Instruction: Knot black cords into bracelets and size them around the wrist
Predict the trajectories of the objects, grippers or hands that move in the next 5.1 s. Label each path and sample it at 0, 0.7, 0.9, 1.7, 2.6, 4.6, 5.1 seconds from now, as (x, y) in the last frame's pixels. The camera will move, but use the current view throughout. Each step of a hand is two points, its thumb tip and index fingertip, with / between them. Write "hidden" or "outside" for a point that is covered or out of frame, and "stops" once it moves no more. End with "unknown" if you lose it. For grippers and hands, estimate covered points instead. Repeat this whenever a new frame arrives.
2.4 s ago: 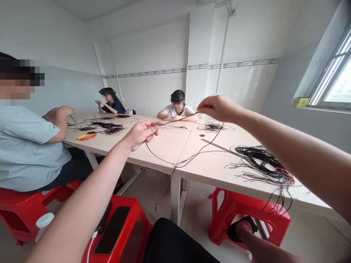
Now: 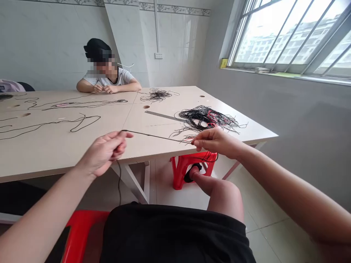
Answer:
black cord: (154, 136) (127, 158) (131, 174) (157, 179) (158, 179) (77, 193) (39, 162)
black cord: (63, 123) (63, 123) (63, 123) (63, 123) (63, 123) (63, 123) (72, 131)
left hand: (130, 134)/(133, 138) (65, 161)/(64, 163) (78, 181)/(77, 178) (153, 184)/(153, 183) (154, 182)/(156, 186) (76, 186)/(90, 193) unknown
right hand: (193, 143)/(195, 149) (207, 155)/(204, 154) (202, 158)/(200, 156) (161, 184)/(161, 177) (161, 184)/(159, 179) (76, 155)/(76, 151) (113, 135)/(115, 137)

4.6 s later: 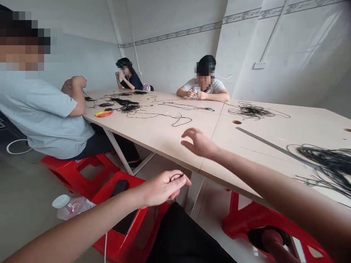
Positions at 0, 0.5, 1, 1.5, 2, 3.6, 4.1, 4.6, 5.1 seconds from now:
black cord: (177, 176) (162, 136) (154, 112) (161, 116) stops
black cord: (165, 116) (183, 123) (211, 130) (321, 131) outside (323, 250) (283, 209) (265, 195) outside
right hand: (182, 142)/(181, 139) (201, 134)/(201, 136) (260, 131)/(258, 134) outside outside outside/(320, 253) (320, 234)/(283, 197) outside outside

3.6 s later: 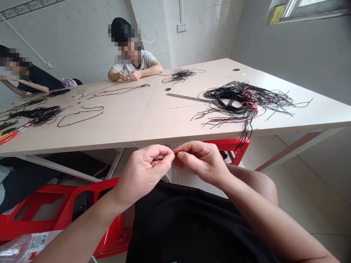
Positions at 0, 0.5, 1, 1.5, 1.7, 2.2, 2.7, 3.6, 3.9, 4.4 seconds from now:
black cord: (174, 154) (158, 147) (126, 147) (123, 224) (132, 181) (167, 179) (226, 194) (220, 167) stops
left hand: (174, 156)/(174, 158) (153, 105)/(149, 115) unknown
right hand: (178, 156)/(173, 157) (162, 147)/(158, 137) (203, 153)/(200, 156) (193, 155)/(194, 165) (165, 163)/(174, 175) (237, 171)/(230, 172) (259, 182)/(246, 167) (223, 170)/(220, 166) (222, 167)/(219, 167) (221, 168)/(222, 171)

